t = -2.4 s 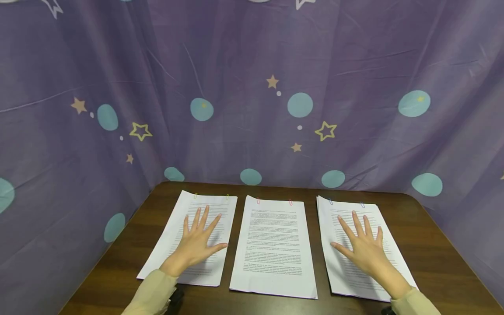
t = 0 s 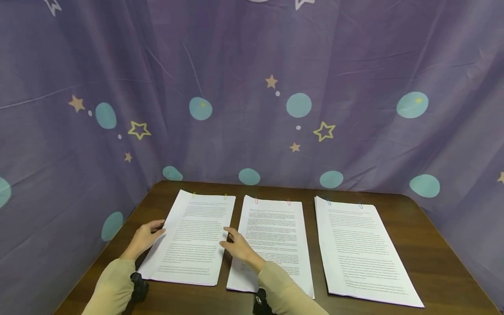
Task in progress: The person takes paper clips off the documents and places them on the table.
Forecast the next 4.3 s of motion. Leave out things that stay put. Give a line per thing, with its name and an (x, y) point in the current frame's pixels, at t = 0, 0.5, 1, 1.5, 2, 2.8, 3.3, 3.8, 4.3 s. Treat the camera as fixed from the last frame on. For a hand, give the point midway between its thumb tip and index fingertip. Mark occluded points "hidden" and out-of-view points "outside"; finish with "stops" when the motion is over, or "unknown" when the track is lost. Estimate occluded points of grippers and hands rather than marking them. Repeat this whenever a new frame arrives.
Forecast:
stack of printed white pages: (193, 235) (194, 236) (194, 236) (193, 233) (195, 231) (211, 222) (236, 220) (262, 225) (280, 235)
left hand: (158, 226) (158, 226) (156, 226) (155, 223) (155, 219) (171, 215) (193, 215) (217, 221) (235, 228)
right hand: (217, 235) (217, 237) (217, 237) (219, 238) (224, 234) (244, 221) (270, 217) (297, 221) (317, 230)

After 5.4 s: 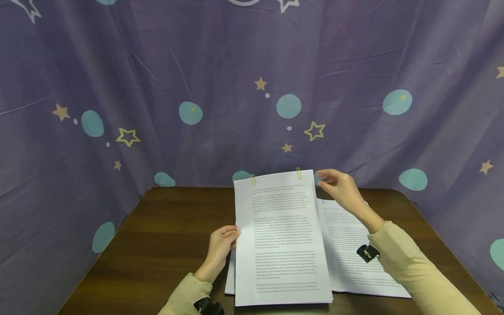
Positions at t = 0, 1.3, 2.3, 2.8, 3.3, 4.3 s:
yellow paper clip: (298, 173) (307, 177) (324, 172) (349, 185) (370, 199) (389, 227)
right hand: (313, 179) (300, 173) (320, 166) (347, 182) (370, 196) (387, 223)

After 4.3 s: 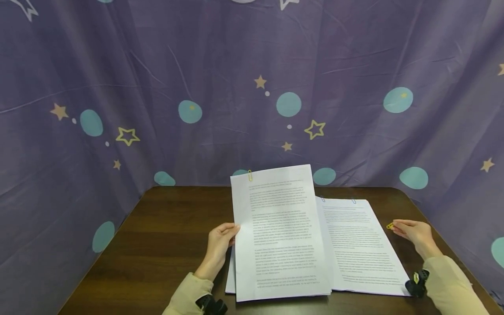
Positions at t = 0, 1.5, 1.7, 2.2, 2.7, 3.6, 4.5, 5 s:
stack of printed white pages: (277, 231) (278, 232) (278, 232) (278, 231) (281, 231) (287, 233) (290, 234) (292, 236)
yellow paper clip: (250, 176) (250, 176) (250, 176) (250, 176) (250, 176) (250, 176) (261, 177) (263, 178)
left hand: (233, 226) (233, 227) (233, 226) (235, 227) (237, 227) (241, 227) stops
right hand: (387, 222) (393, 230) (391, 225) (372, 205) (341, 187) (273, 177) (259, 175) (260, 176)

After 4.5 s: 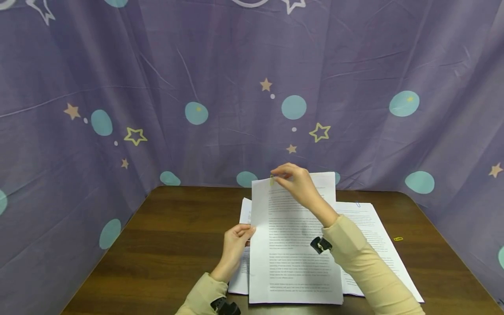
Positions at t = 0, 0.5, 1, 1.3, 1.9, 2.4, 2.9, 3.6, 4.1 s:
stack of printed white pages: (295, 236) (296, 237) (296, 239) (294, 238) (290, 236) (288, 236) (285, 235) stops
yellow paper clip: (272, 180) (273, 181) (276, 179) (285, 178) (306, 188) (327, 197) (348, 206) (377, 221) (393, 231)
right hand: (267, 176) (268, 178) (272, 175) (280, 175) (303, 185) (325, 192) (346, 201) (376, 218) (390, 227)

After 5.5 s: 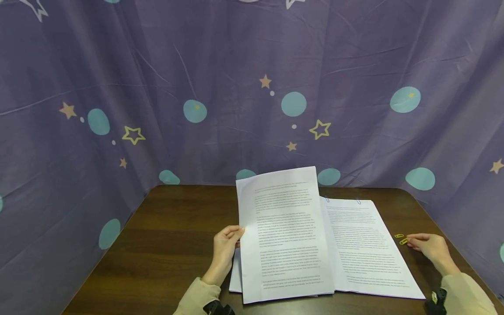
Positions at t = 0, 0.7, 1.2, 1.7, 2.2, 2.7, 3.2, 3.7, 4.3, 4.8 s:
stack of printed white pages: (283, 233) (282, 233) (283, 233) (282, 233) (282, 233) (282, 233) (276, 232) (260, 233) (237, 233) (218, 234)
left hand: (238, 229) (238, 229) (239, 228) (239, 229) (239, 229) (238, 229) (232, 228) (215, 229) (194, 227) (177, 226)
right hand: (405, 240) (399, 238) (377, 225) (355, 219) (335, 219) (320, 219) (310, 219) (293, 219) (270, 218) (252, 220)

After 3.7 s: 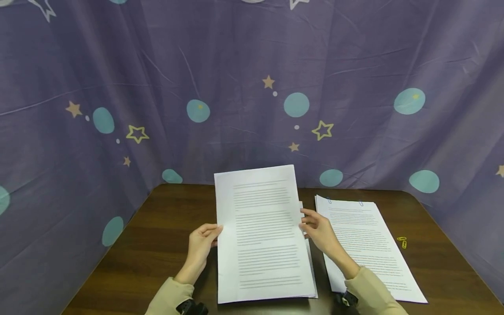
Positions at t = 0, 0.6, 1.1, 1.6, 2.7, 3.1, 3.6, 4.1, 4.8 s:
stack of printed white pages: (261, 232) (238, 232) (219, 232) (209, 231) (201, 235) (201, 235) stops
left hand: (216, 227) (195, 226) (179, 225) (168, 222) (162, 224) (162, 224) (163, 223) (175, 218) (210, 220)
right hand: (294, 218) (271, 217) (253, 220) (241, 223) (229, 228) (229, 229) (227, 231) (229, 231) (259, 227)

